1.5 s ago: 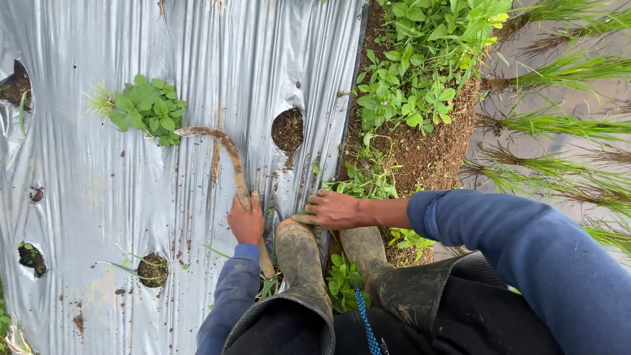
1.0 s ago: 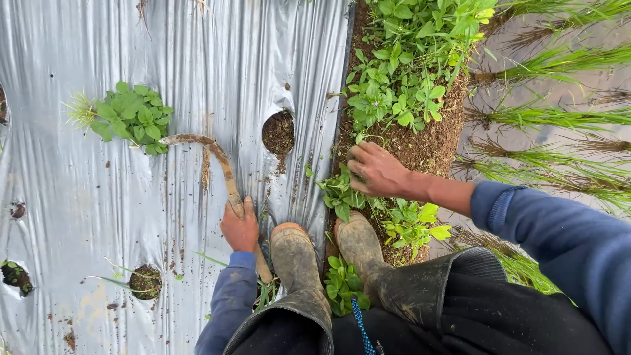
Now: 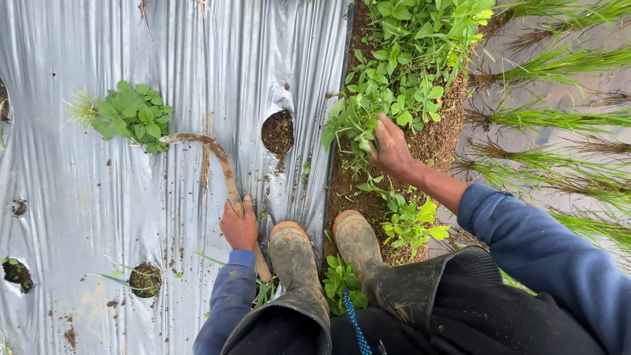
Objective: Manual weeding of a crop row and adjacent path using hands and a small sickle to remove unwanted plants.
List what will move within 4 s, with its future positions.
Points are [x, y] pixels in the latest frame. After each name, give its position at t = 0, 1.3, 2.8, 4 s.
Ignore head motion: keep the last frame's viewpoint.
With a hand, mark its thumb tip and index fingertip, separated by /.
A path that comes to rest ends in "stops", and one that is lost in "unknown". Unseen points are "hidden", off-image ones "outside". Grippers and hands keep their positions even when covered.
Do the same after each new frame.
sickle with wooden handle: [233, 189] [233, 187] [234, 187] [124, 208]
handful of loose weeds: [355, 120] [296, 174] [343, 170] [298, 124]
left hand: [247, 197]/[238, 207] [247, 196]/[235, 200] [248, 194]/[236, 200] [141, 206]/[136, 219]
right hand: [358, 141]/[367, 132] [317, 186]/[286, 162] [362, 190]/[340, 150] [269, 137]/[307, 122]

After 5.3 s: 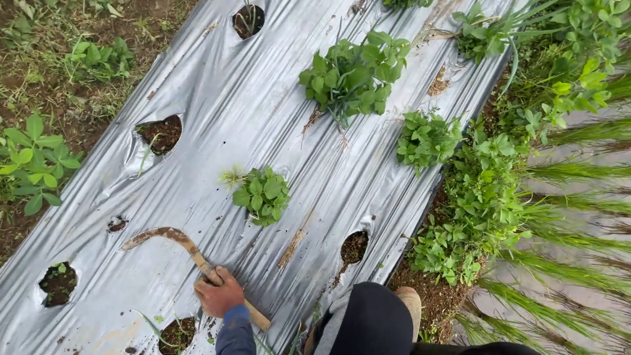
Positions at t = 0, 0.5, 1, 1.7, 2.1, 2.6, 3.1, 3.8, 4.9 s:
sickle with wooden handle: [201, 263] [204, 268] [221, 294] [304, 249] [193, 252] [185, 252] stops
round clump of leafy weeds: [262, 194] [262, 194] [262, 194] [262, 194] [262, 194] [262, 194] [262, 194] [262, 206] [266, 210]
left hand: [218, 266]/[205, 277] [220, 270]/[210, 281] [239, 300]/[231, 313] [314, 263]/[303, 269] [210, 254]/[207, 265] [199, 253]/[195, 269] [200, 254]/[197, 268] [200, 256]/[193, 270] [200, 253]/[188, 272]

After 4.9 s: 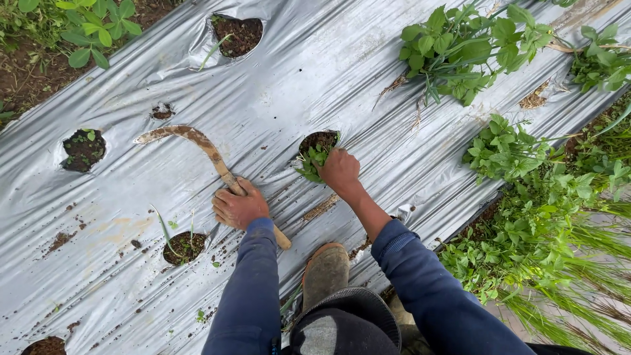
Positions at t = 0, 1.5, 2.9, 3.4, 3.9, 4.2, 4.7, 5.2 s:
round clump of leafy weeds: [314, 161] [316, 160] [320, 158] [330, 157] [323, 162] [326, 139] [340, 130] [334, 126]
right hand: [312, 164]/[333, 165] [320, 166]/[339, 147] [316, 169]/[328, 152] [335, 166]/[330, 156] [333, 177]/[331, 167] [332, 157]/[335, 159] [337, 133]/[337, 138] [335, 127]/[333, 133]

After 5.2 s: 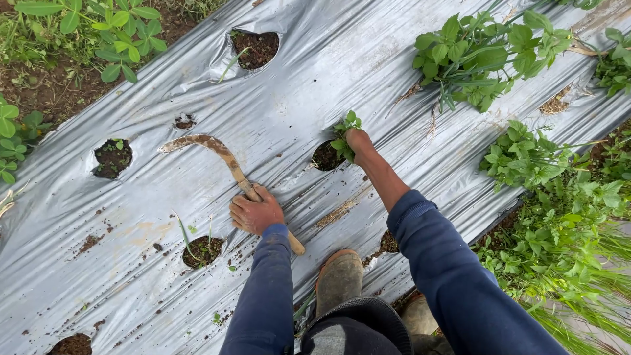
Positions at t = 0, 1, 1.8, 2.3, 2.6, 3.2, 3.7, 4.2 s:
sickle with wooden handle: [240, 177] [242, 180] [240, 183] [243, 182] [243, 182] [234, 178] [335, 174] [460, 212]
round clump of leafy weeds: [345, 134] [336, 134] [249, 47] [330, 145] outside hidden hidden hidden
left hand: [255, 186]/[235, 199] [256, 186]/[237, 198] [257, 186]/[231, 197] [257, 186]/[241, 199] [256, 188]/[239, 200] [250, 184]/[228, 194] [338, 197]/[332, 199] [448, 215]/[443, 202]
right hand: [347, 136]/[345, 141] [342, 140]/[348, 141] [268, 63]/[272, 64] [317, 144]/[329, 144] [261, 58]/[272, 50] [570, 192]/[578, 189] [478, 291]/[481, 287] [484, 295]/[492, 284]

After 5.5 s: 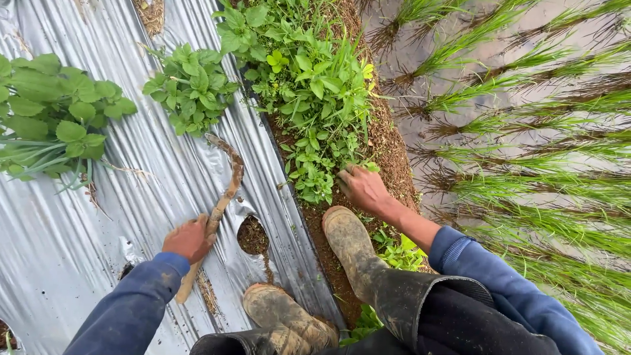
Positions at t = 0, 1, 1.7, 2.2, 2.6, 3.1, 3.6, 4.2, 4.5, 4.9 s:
left hand: [215, 237]/[205, 219] [218, 233]/[206, 225] [214, 243]/[201, 234] [213, 242]/[200, 237] [212, 244]/[199, 240] [209, 246]/[196, 238] [209, 251]/[196, 239] [213, 251]/[200, 238] [215, 249]/[199, 235] [212, 253]/[200, 250]
right hand: [343, 179]/[343, 175] [341, 179]/[334, 164] [339, 171]/[331, 163] [329, 154]/[333, 154] [340, 154]/[331, 146] [336, 140]/[333, 130] [341, 145]/[345, 141] [338, 138]/[346, 149] stops

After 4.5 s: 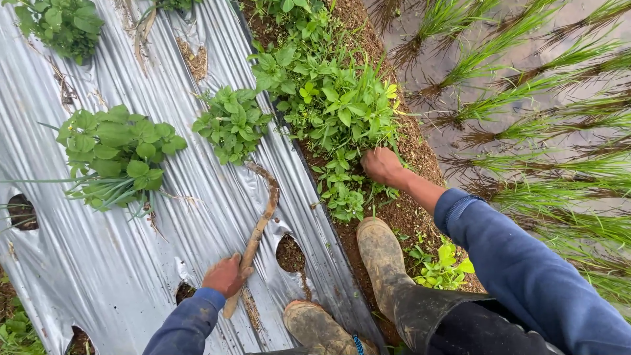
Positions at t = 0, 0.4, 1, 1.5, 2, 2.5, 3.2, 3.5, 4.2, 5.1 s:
sickle with wooden handle: [254, 238] [256, 237] [255, 240] [257, 238] [285, 233] [298, 204] [311, 198] [297, 216] [260, 250] [257, 246]
small tuft of thin grassy weeds: hidden hidden hidden hidden hidden [372, 163] [375, 164] [378, 162] [318, 174] [319, 175]
left hand: [254, 268]/[239, 255] [251, 272]/[241, 270] [250, 273]/[241, 274] [254, 273]/[241, 258] [282, 247]/[264, 243] [295, 213]/[275, 209] [311, 207]/[293, 213] [294, 230]/[275, 219] [244, 270]/[227, 257] [248, 262]/[232, 253]
right hand: [365, 155]/[371, 172] [366, 158]/[370, 170] [368, 160]/[372, 173] [367, 157]/[376, 163] [372, 149]/[387, 156] [378, 165]/[389, 164] [378, 167]/[386, 171] [383, 155]/[394, 177] [335, 163]/[332, 152] [342, 177]/[341, 192]

